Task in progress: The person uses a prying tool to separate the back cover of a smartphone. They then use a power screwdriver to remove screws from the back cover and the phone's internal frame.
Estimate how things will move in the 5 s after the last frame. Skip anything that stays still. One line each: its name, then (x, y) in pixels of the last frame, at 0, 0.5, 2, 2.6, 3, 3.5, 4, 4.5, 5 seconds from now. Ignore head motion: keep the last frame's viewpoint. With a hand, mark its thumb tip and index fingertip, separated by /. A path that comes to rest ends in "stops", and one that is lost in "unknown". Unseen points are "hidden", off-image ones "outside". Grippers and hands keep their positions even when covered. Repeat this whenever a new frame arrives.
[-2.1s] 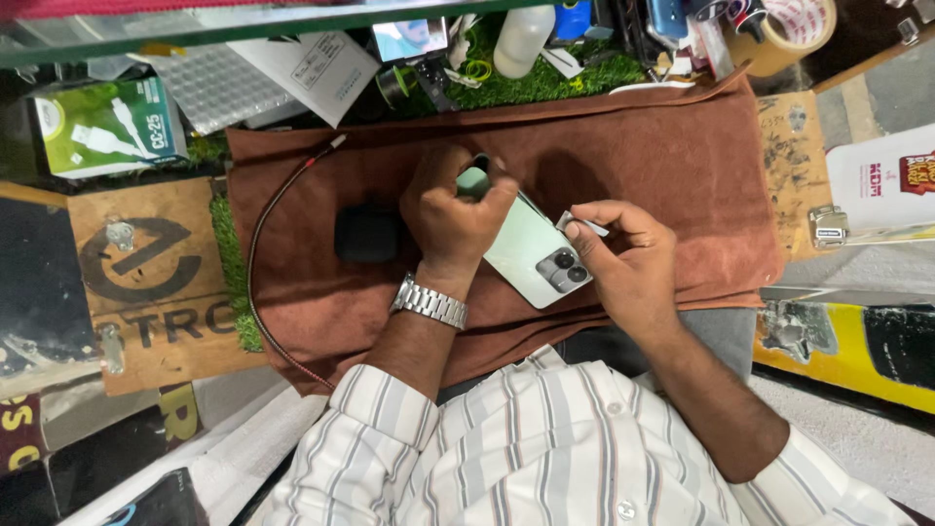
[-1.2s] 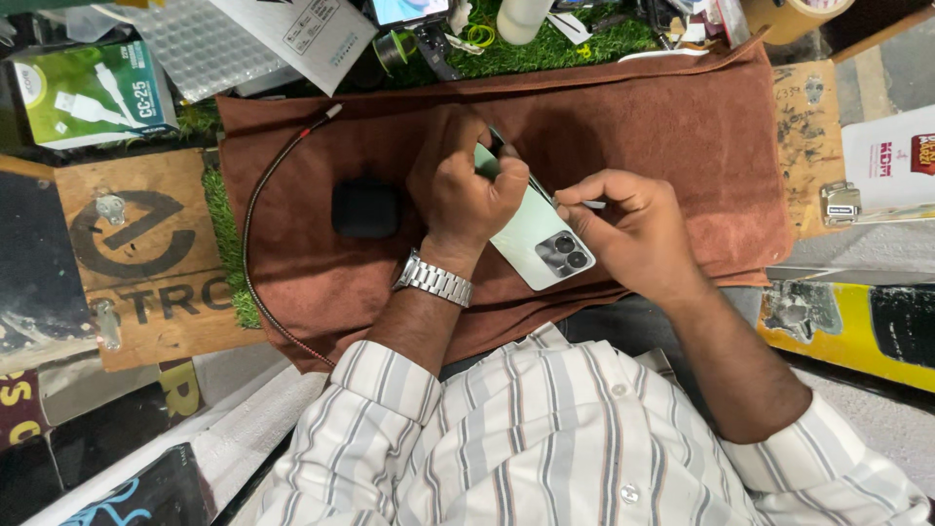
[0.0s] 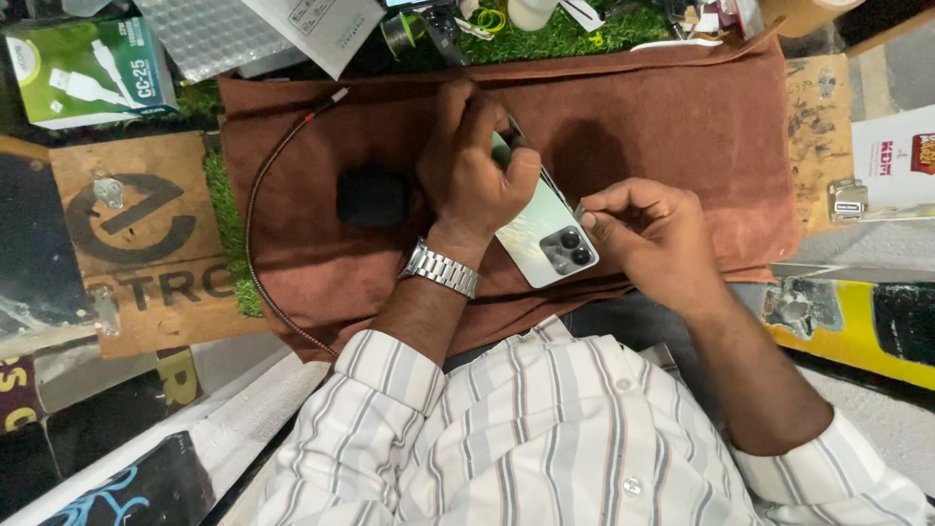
smartphone body: (535, 207) (578, 186) (654, 162) (673, 145) (685, 161) (705, 149) (704, 156) (698, 142) (716, 133)
phone back cover, mint green outside and black inside: (530, 210) (575, 188) (651, 165) (669, 147) (682, 164) (700, 153) (697, 161) (694, 147) (711, 139)
small thin metal prying tool: (580, 209) (606, 200) (684, 194) (699, 187) (712, 208) (740, 202) (733, 213) (730, 230) (761, 209)
left hand: (545, 113)/(521, 84) (593, 87)/(574, 60) (676, 60)/(651, 32) (698, 44)/(672, 22) (706, 50)/(679, 33) (727, 38)/(689, 34) (726, 38)/(692, 35) (712, 25)/(684, 15) (720, 8)/(696, 12)
right hand: (574, 207)/(570, 199) (590, 193)/(591, 188) (678, 184)/(683, 177) (697, 194)/(693, 189) (711, 205)/(720, 197) (741, 207)/(732, 198) (729, 209)/(738, 203) (739, 232)/(735, 225) (759, 209)/(764, 198)

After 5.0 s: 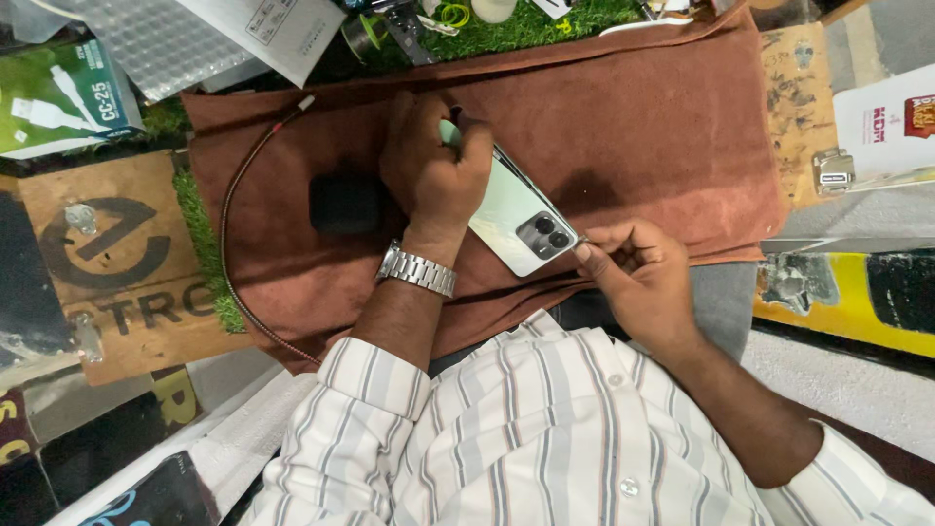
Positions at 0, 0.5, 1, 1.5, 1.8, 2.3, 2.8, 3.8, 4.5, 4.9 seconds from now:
smartphone body: (504, 194) (517, 107) (550, 118) (562, 122) (568, 123) (567, 127) (561, 134) (572, 126) (570, 148) (582, 154)
phone back cover, mint green outside and black inside: (501, 200) (510, 131) (541, 148) (558, 151) (566, 151) (556, 155) (550, 162) (559, 155) (553, 184) (562, 197)
small thin metal prying tool: (580, 244) (589, 163) (610, 178) (599, 192) (629, 174) (613, 184) (598, 189) (585, 188) (603, 208) (616, 221)
left hand: (479, 91)/(462, 95) (497, 17)/(462, 37) (527, 49)/(507, 74) (541, 52)/(533, 62) (548, 52)/(533, 74) (548, 60)/(538, 58) (541, 66)/(513, 98) (543, 105)/(565, 56) (529, 133)/(565, 70) (531, 151)/(572, 88)
right hand: (578, 245)/(582, 235) (580, 143)/(583, 138) (611, 170)/(611, 167) (601, 196)/(603, 195) (634, 178)/(634, 167) (618, 185)/(616, 178) (600, 191)/(602, 187) (584, 188)/(581, 197) (613, 215)/(608, 212) (621, 225)/(617, 219)

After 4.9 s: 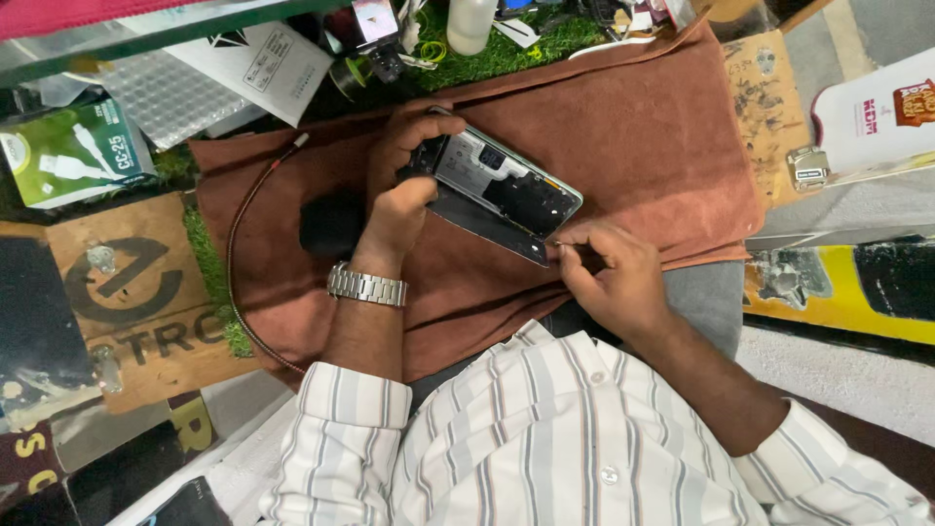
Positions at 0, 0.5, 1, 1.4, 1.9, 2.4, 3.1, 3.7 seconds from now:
smartphone body: (497, 175) (500, 176) (500, 177) (491, 181) (576, 164) (587, 193) (595, 194) (595, 194)
phone back cover, mint green outside and black inside: (479, 222) (489, 219) (484, 227) (488, 239) (488, 192) (528, 195) (519, 192) (524, 188)
small thin metal prying tool: (558, 244) (553, 242) (633, 189) hidden hidden hidden hidden hidden
left hand: (440, 174)/(478, 105) (454, 166)/(494, 96) (452, 173)/(494, 96) (459, 180)/(503, 104) (475, 108)/(448, 58) (532, 115)/(503, 89) (556, 159)/(488, 91) (550, 136)/(559, 121)
right hand: (564, 248)/(559, 241) (555, 237)/(557, 240) (637, 193)/(662, 169) (524, 161)/(544, 210) (621, 129)/(588, 126) (645, 164)/(590, 158) (643, 174)/(605, 164) (648, 167)/(604, 157)

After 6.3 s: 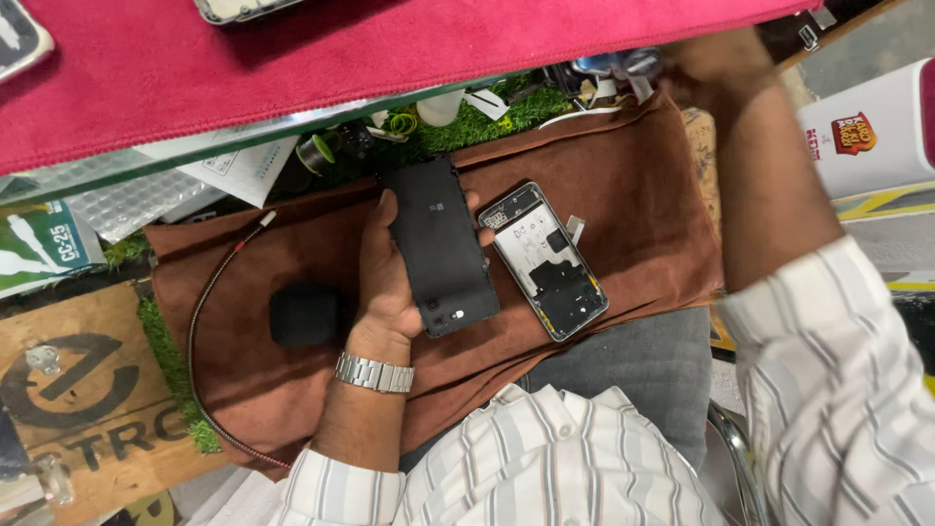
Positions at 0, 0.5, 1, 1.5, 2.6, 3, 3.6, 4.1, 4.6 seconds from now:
phone back cover, mint green outside and black inside: (440, 245) (499, 288) (537, 441) (554, 469) (595, 422) (596, 387) (507, 320) (509, 325) (498, 323)
gray power screwdriver: (621, 64) (674, 313) (737, 494) outside (858, 495) (830, 512) (704, 492) (687, 505) (685, 495)
left hand: (383, 155)/(472, 155) (450, 202)/(529, 193) (463, 361)/(588, 347) (479, 425)/(619, 377) (514, 386)/(649, 345) (507, 368)/(636, 319) (423, 326)/(550, 276) (428, 350)/(546, 277) (419, 335)/(536, 277)
right hand: outside/(636, 19) (725, 328)/(654, 254) (800, 517)/(680, 420) outside outside/(824, 383) outside/(789, 411) (683, 516)/(694, 424) outside/(672, 434) (666, 517)/(668, 423)

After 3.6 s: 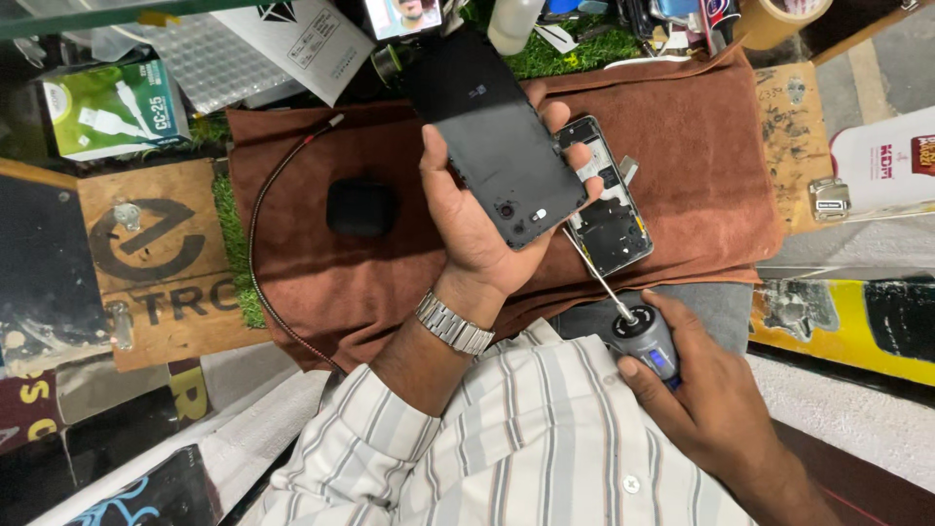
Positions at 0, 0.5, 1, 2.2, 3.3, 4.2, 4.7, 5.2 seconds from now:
phone back cover, mint green outside and black inside: (491, 137) (492, 143) (484, 145) (504, 144) (527, 150) (545, 162) stops
gray power screwdriver: (649, 348) (631, 355) (631, 345) (655, 324) (641, 340) (645, 329) stops
left hand: (417, 127)/(534, 101) (419, 149)/(531, 105) (414, 142)/(522, 107) (430, 132)/(543, 102) (472, 107)/(578, 131) (496, 114)/(591, 143) stops
right hand: (625, 363)/(652, 294) (608, 370)/(630, 297) (609, 357)/(628, 288) (632, 331)/(658, 275) (619, 352)/(637, 283) (625, 343)/(645, 276) stops

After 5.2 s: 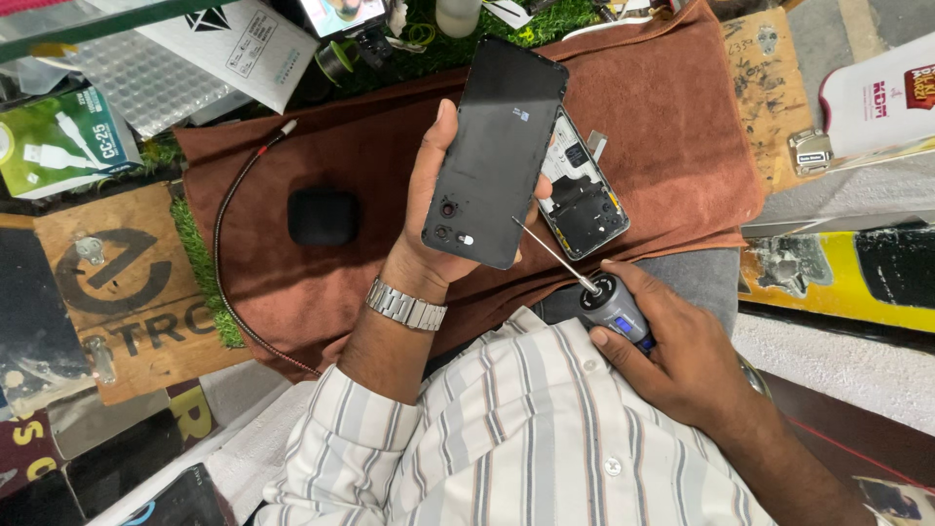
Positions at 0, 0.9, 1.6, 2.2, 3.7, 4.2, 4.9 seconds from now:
phone back cover, mint green outside and black inside: (495, 152) (496, 159) (503, 166) (500, 174) (492, 178) (490, 180) (565, 242)
gray power screwdriver: (617, 314) (616, 312) (625, 299) (624, 295) (637, 278) (641, 274) (674, 278)
left hand: (437, 108)/(539, 130) (441, 109)/(543, 135) (455, 112)/(558, 133) (454, 117)/(551, 158) (442, 127)/(536, 158) (438, 130)/(530, 165) (532, 174)/(596, 225)
right hand: (597, 330)/(610, 260) (595, 328)/(611, 256) (604, 314)/(622, 246) (602, 309)/(627, 242) (615, 287)/(640, 229) (620, 281)/(646, 224) (654, 286)/(675, 220)

